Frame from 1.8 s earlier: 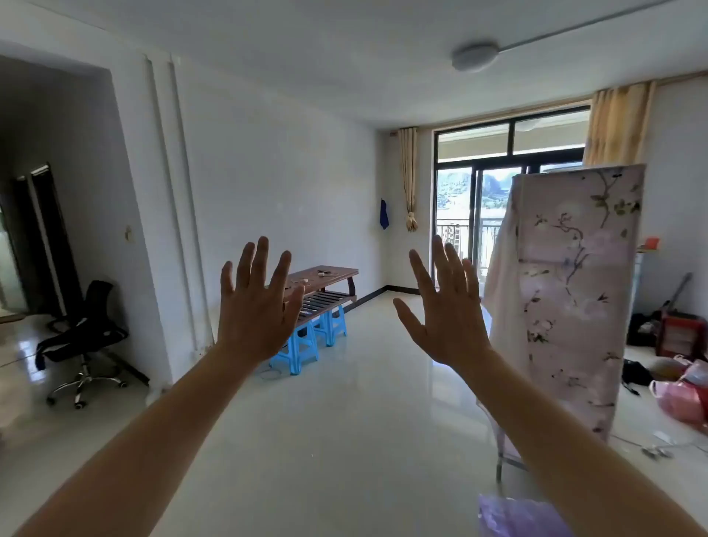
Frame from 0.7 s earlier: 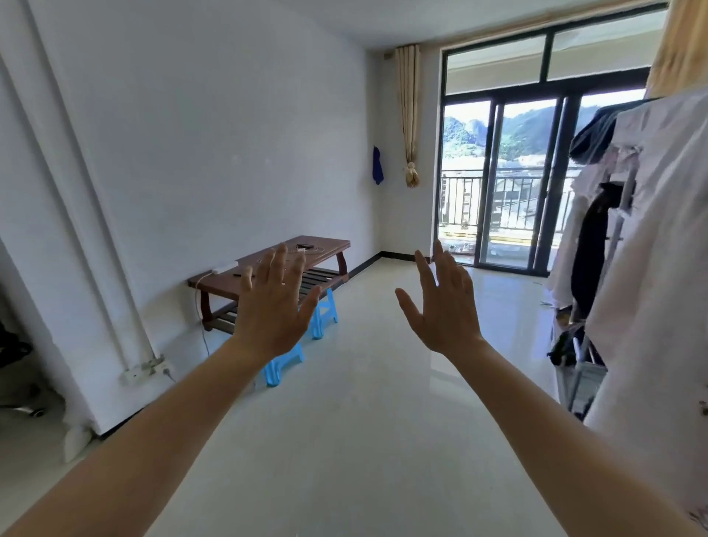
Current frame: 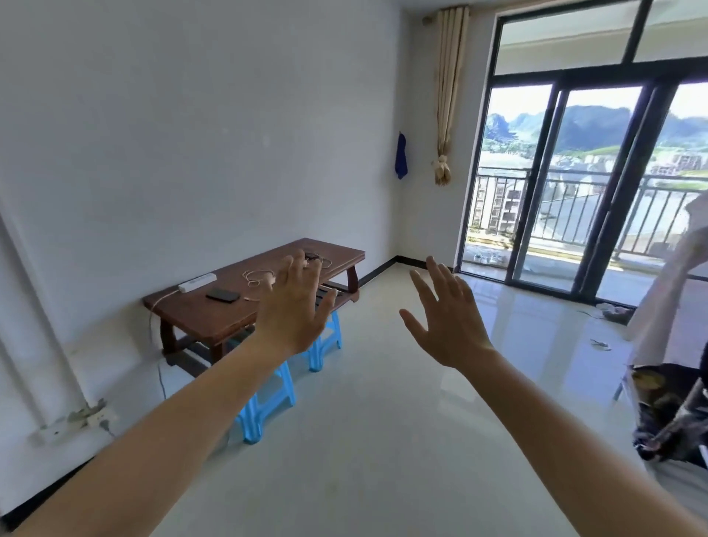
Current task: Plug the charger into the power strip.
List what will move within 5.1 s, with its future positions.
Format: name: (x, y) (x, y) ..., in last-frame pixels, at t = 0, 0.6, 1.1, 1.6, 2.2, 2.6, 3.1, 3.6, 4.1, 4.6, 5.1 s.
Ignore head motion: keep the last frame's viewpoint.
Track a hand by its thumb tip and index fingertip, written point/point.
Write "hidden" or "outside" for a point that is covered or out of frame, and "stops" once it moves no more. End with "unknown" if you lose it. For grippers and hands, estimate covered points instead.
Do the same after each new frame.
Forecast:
small white charger: hidden hidden (270, 281) (270, 281) (270, 281) (267, 278) (239, 258) (213, 267) (201, 273) stops
white charging cable: hidden (263, 274) (263, 274) (263, 274) (263, 274) (258, 277) (258, 269) (254, 269) (250, 269) stops
left hand: (331, 291)/(315, 262) (336, 251)/(325, 238) (293, 244)/(281, 238) (273, 257)/(261, 254) (260, 283)/(249, 285) (256, 286)/(250, 288) (228, 280)/(222, 282) (200, 289)/(187, 287) (197, 290)/(187, 287) stops
right hand: (404, 311)/(418, 272) (382, 242)/(389, 225) (326, 242)/(324, 231) (293, 250)/(289, 242) (273, 278)/(263, 277) (268, 278)/(263, 276) (239, 255)/(241, 258) (215, 268)/(212, 267) (205, 273)/(196, 273) (198, 273)/(191, 275) (196, 275)/(188, 276)

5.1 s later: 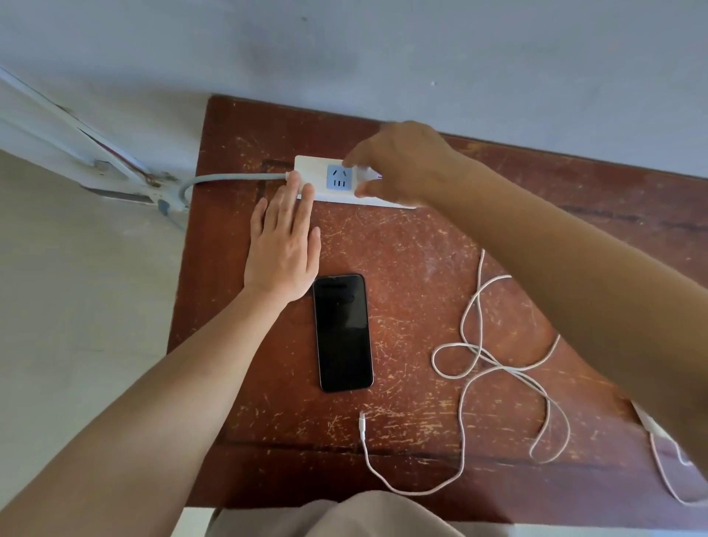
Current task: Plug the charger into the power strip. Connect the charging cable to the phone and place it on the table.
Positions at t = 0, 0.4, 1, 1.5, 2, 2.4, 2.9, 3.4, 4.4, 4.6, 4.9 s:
black smartphone: (343, 332) (343, 332) (354, 325) (343, 317) (387, 318) (388, 294) (373, 277) (355, 285) (373, 286) (372, 270) (371, 269)
white charging cable: (489, 360) (523, 387) (502, 384) (527, 414) (547, 442) (530, 418) (598, 489) (598, 496) (585, 475) (578, 464) (579, 465)
left hand: (315, 228)/(305, 186) (307, 234)/(302, 195) (382, 330)/(323, 268) (367, 309)/(332, 293) (357, 272)/(372, 265) (312, 271)/(373, 259) (327, 243)/(385, 221) (308, 250)/(361, 215) (332, 219)/(406, 219) (319, 204)/(395, 205) (314, 206)/(390, 208)
right hand: (352, 186)/(339, 155) (395, 244)/(421, 201) (367, 426)/(390, 404) (418, 378)/(404, 382) (454, 377)/(424, 377) (481, 377)/(441, 363) (493, 407)/(478, 409) (477, 430)/(448, 423) (483, 422)/(436, 422) (474, 416)/(436, 423) (474, 417)/(442, 422)

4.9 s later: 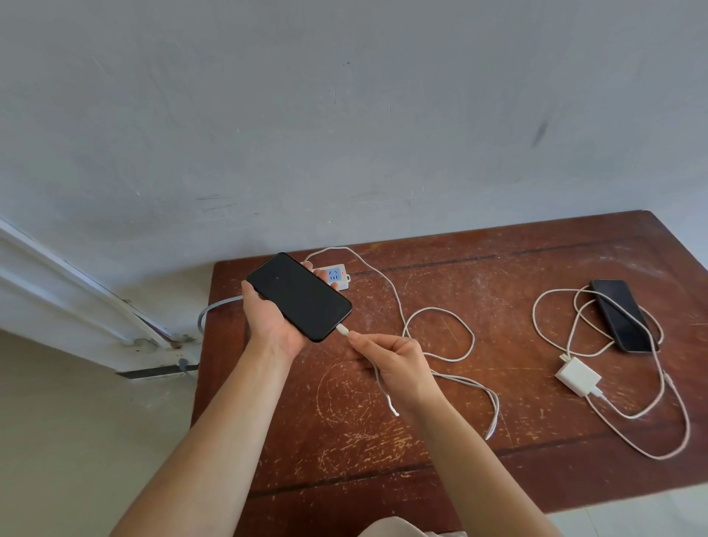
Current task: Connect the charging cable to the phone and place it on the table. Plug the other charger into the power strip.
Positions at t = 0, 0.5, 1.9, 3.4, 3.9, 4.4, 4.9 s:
black smartphone: (299, 297) (301, 300) (309, 313) (285, 331) (300, 341) stops
left hand: (263, 272)/(300, 265) (266, 273)/(305, 267) (292, 313)/(305, 304) (271, 333)/(266, 335) (284, 306)/(273, 287) (461, 330)/(444, 294) (527, 429)/(507, 398)
right hand: (349, 334)/(342, 350) (350, 328)/(341, 342) (341, 340)/(333, 344) (311, 370)/(304, 355) (395, 316)/(412, 285) (573, 366)/(598, 330) (601, 407)/(613, 367)

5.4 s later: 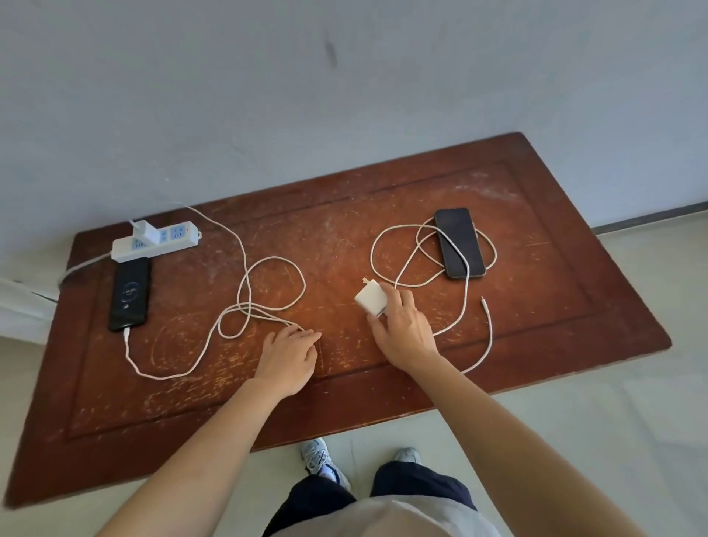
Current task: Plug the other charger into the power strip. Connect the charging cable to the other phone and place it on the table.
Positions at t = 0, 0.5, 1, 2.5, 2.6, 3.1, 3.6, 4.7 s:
black smartphone in a case: (459, 242) (459, 242) (459, 242) (459, 242) (459, 242) (459, 242) (459, 242) (432, 233)
large white charger: (372, 298) (241, 234) (185, 231) (169, 234) stops
white charging cable: (431, 271) (399, 265) (382, 267) (368, 242) (371, 245) (395, 277) stops
left hand: (311, 342)/(319, 328) (205, 294)/(194, 269) (150, 258)/(138, 233) (138, 261)/(141, 236) (139, 261)/(141, 236) (126, 251)/(133, 232) (261, 255)/(269, 236) (358, 263)/(352, 264)
right hand: (370, 314)/(384, 282) (249, 254)/(255, 217) (199, 240)/(190, 214) (172, 237)/(169, 223) (171, 240)/(170, 224) (156, 228)/(147, 190) (363, 276)/(395, 251) (418, 244)/(432, 268)

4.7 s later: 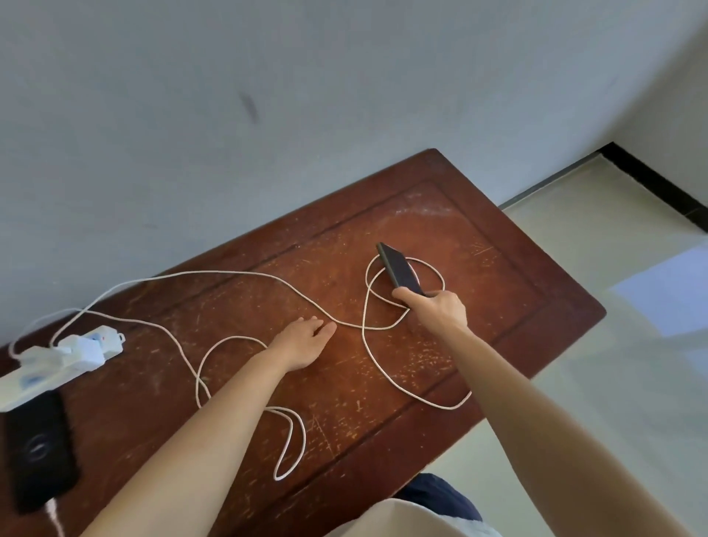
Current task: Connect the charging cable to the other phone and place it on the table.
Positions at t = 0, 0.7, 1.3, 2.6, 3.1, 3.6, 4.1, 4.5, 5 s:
black smartphone in a case: (400, 271) (285, 328) (253, 288) (225, 250) (232, 260) (228, 270) (232, 273) (239, 278) (263, 307)
white charging cable: (367, 324) (386, 323) (360, 284) (364, 281) (367, 277) (347, 296) stops
left hand: (335, 322)/(323, 319) (233, 283)/(299, 300) (202, 251)/(262, 249) (137, 213)/(238, 201) (158, 222)/(248, 214) (155, 225)/(254, 226) (157, 222)/(263, 229) (162, 230)/(262, 238) (222, 267)/(270, 272)
right hand: (395, 289)/(408, 305) (409, 324)/(430, 311) (387, 296)/(364, 307) (273, 302)/(270, 333) (274, 303)/(266, 333) (298, 288)/(281, 304) (302, 295)/(282, 314) (309, 303)/(287, 314) (322, 330)/(303, 346)

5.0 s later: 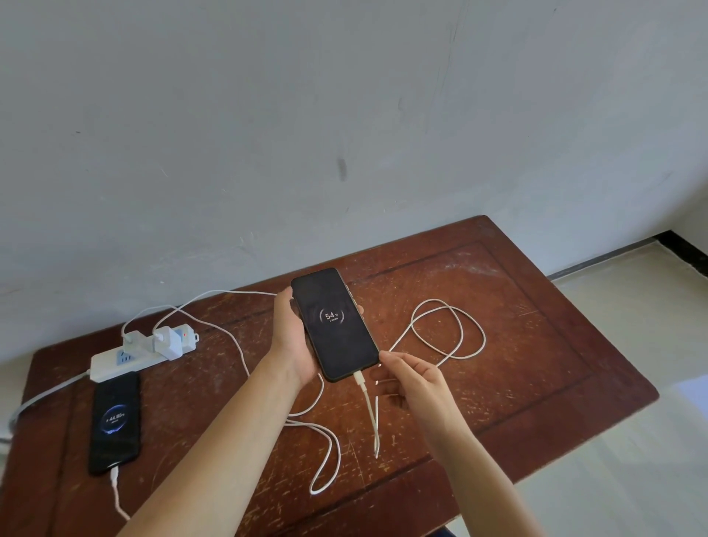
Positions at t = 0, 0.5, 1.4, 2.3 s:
black smartphone in a case: (335, 323) (342, 357) (387, 352) (391, 353)
white charging cable: (431, 321) (419, 342) (457, 339) (451, 343)
left hand: (309, 285)/(345, 296) (310, 332)/(337, 333) (372, 332)/(374, 339) (375, 355)/(361, 346)
right hand: (384, 349)/(367, 360) (379, 430)/(385, 417) (468, 381)/(464, 380) (460, 372)/(465, 369)

